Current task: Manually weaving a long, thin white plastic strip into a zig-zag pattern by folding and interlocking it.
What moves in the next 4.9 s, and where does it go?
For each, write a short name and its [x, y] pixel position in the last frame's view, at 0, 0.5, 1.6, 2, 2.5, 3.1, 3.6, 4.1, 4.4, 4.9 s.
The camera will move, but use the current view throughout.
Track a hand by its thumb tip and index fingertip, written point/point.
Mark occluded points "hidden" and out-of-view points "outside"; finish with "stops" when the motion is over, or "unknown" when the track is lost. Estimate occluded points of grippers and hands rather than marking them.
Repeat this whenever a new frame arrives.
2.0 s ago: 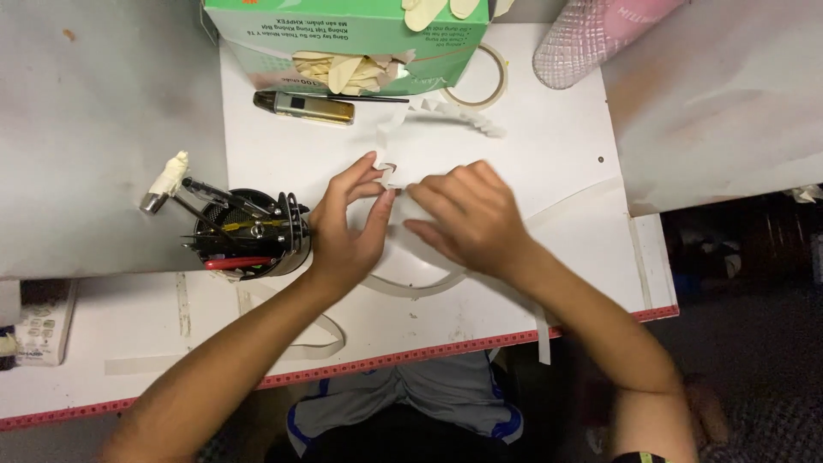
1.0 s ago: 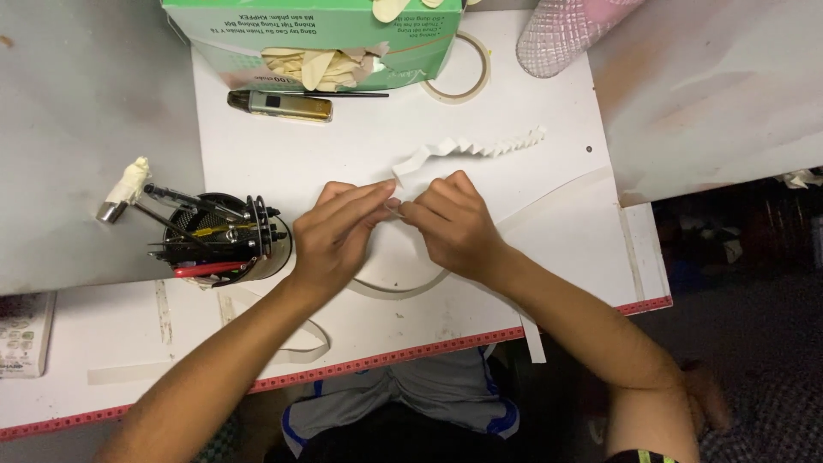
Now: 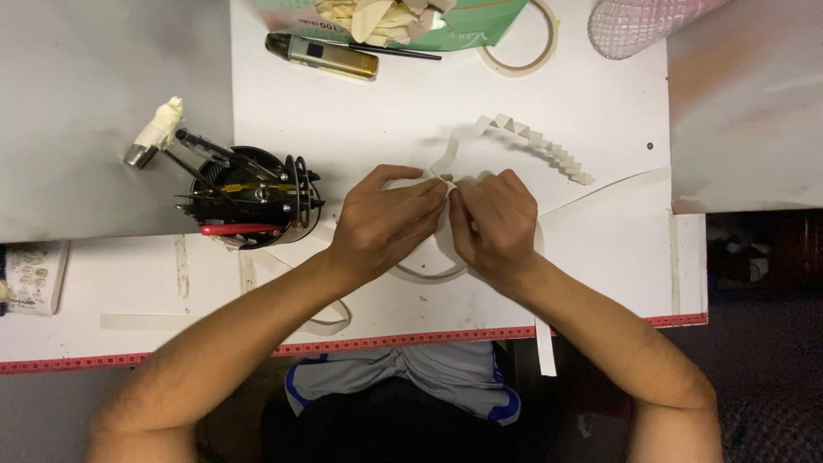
white zig-zag folded plastic strip: [447, 183] [435, 178] [458, 194] [467, 195] [434, 172] [453, 181] [459, 190] [458, 202] [454, 197] [454, 195]
left hand: [447, 202]/[448, 196] [439, 185]/[435, 188] [441, 206]/[454, 200] [456, 231]/[467, 227] [419, 167]/[420, 146] [440, 194]/[453, 182] [438, 200]/[456, 196] [436, 209]/[453, 210] [435, 203]/[456, 200] [434, 195]/[454, 198]
right hand: [454, 187]/[449, 193] [450, 185]/[447, 186] [447, 194]/[456, 205] [462, 186]/[460, 194] [463, 179]/[451, 177] [457, 190]/[447, 194] [452, 188]/[455, 205] [444, 207]/[459, 201] [456, 188]/[459, 195] [459, 178]/[457, 190]

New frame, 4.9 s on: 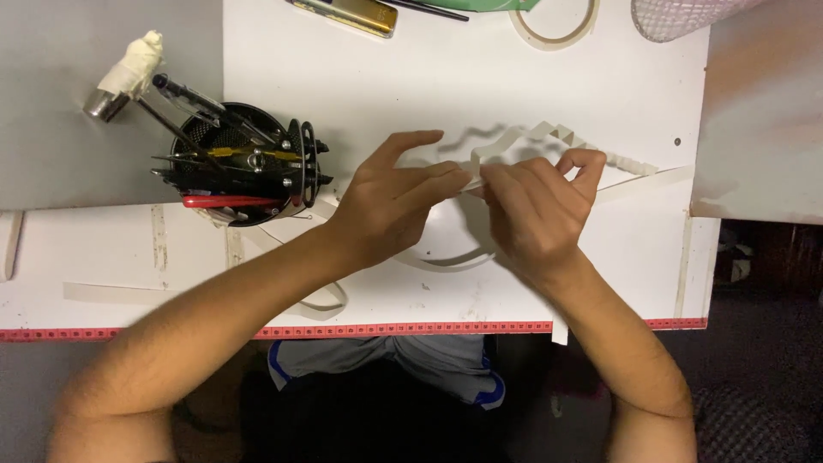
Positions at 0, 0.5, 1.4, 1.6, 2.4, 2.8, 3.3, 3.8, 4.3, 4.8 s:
white zig-zag folded plastic strip: [475, 180] [467, 190] [467, 200] [464, 186] [444, 138] [442, 128] [438, 92] [455, 115] [482, 156] [473, 165]
left hand: [451, 178]/[474, 184] [453, 185]/[475, 190] [468, 202]/[465, 206] [453, 181]/[463, 189] [444, 148]/[439, 100] [443, 146]/[442, 95] [411, 104]/[414, 68] [435, 137]/[452, 119] [460, 181]/[479, 152] [456, 183]/[465, 137]
right hand: [482, 162]/[478, 175] [484, 170]/[477, 190] [479, 190]/[475, 211] [470, 175]/[468, 184] [485, 151]/[489, 161] [541, 125]/[586, 83] [636, 81]/[624, 93] [617, 89]/[608, 83] [511, 136]/[524, 100] [486, 165]/[485, 157]

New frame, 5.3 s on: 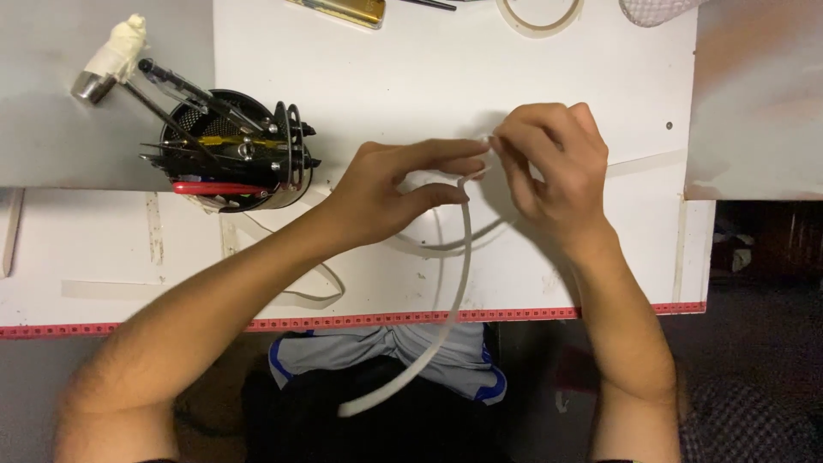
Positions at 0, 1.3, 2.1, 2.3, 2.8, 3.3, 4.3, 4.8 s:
white zig-zag folded plastic strip: [478, 167] [459, 178] [461, 185] [462, 184] [460, 183] [460, 171] [455, 183] [464, 182]
left hand: [461, 194]/[481, 147] [455, 179]/[465, 165] [458, 181]/[453, 185] [457, 179]/[454, 177] [456, 178]/[463, 169] [454, 172]/[462, 162] [452, 179]/[463, 171] [456, 176]/[472, 171]
right hand: [510, 127]/[501, 136] [464, 159]/[461, 168] [470, 158]/[461, 169] [467, 158]/[463, 165] [464, 162]/[474, 171] [476, 155]/[480, 151] [459, 161]/[461, 173] [439, 189]/[462, 185]

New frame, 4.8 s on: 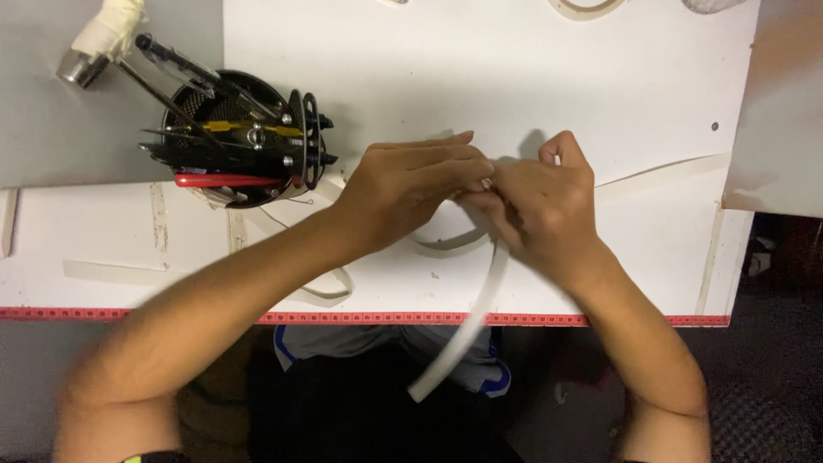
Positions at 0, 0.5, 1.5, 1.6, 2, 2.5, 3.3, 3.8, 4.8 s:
white zig-zag folded plastic strip: [486, 185] [480, 190] [485, 202] [483, 204] [497, 232] [506, 233] [492, 211] [485, 190] [478, 201]
left hand: [479, 178]/[498, 175] [468, 185]/[491, 168] [491, 204]/[485, 202] [490, 204]/[482, 204] [497, 232]/[489, 229] [495, 224]/[502, 223] [475, 193]/[487, 193] [465, 167]/[473, 184] [480, 187]/[480, 190]
right hand: [459, 191]/[483, 187] [488, 189]/[479, 207] [480, 206]/[465, 226] [479, 210]/[461, 223] [482, 240]/[480, 249] [477, 243]/[469, 241] [498, 217]/[472, 197] [506, 186]/[498, 180] [509, 183]/[483, 192]

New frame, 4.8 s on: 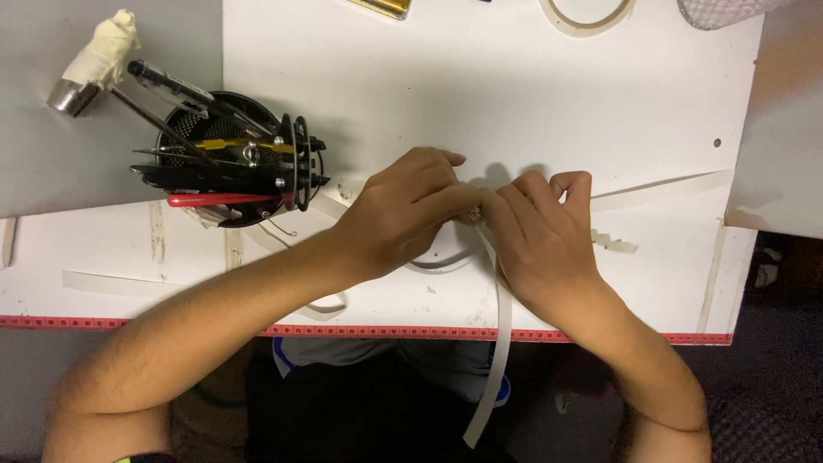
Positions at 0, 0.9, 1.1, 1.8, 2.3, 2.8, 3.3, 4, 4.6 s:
white zig-zag folded plastic strip: [477, 216] [480, 221] [481, 225] [477, 215] [475, 204] [491, 213] [498, 216] [499, 222] [490, 242]
left hand: [478, 203]/[479, 205] [477, 203]/[489, 212] [475, 202]/[485, 218] [471, 196]/[479, 205] [461, 181]/[475, 196] [476, 190]/[481, 213] [486, 198]/[485, 209] [477, 215]/[487, 212] [477, 220]/[487, 213]
right hand: [509, 198]/[482, 206] [502, 206]/[494, 231] [491, 220]/[481, 217] [536, 192]/[497, 194] [490, 201]/[490, 192] [481, 220]/[472, 212] [483, 220]/[481, 227] [484, 223]/[467, 239] [483, 231]/[466, 241]

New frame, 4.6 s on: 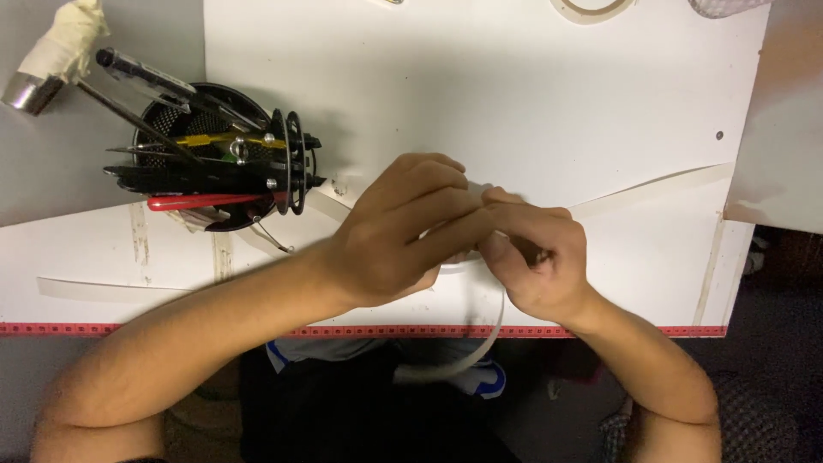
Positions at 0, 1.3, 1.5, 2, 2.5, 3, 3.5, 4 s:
white zig-zag folded plastic strip: [494, 244] [495, 217] [497, 218] [484, 221] [491, 251] [502, 132] [422, 83] [470, 97]
left hand: [482, 223]/[492, 215] [486, 219]/[490, 209] [488, 215]/[496, 210] [476, 201]/[482, 209] [476, 193]/[489, 187] [474, 148]/[481, 92] [422, 105]/[437, 96] [436, 120]/[425, 151]
right hand: [486, 232]/[467, 241] [492, 223]/[479, 230] [504, 220]/[494, 237] [513, 220]/[499, 236] [485, 258]/[448, 238] [540, 137]/[526, 122] [587, 104]/[584, 84] [677, 53]/[692, 20]

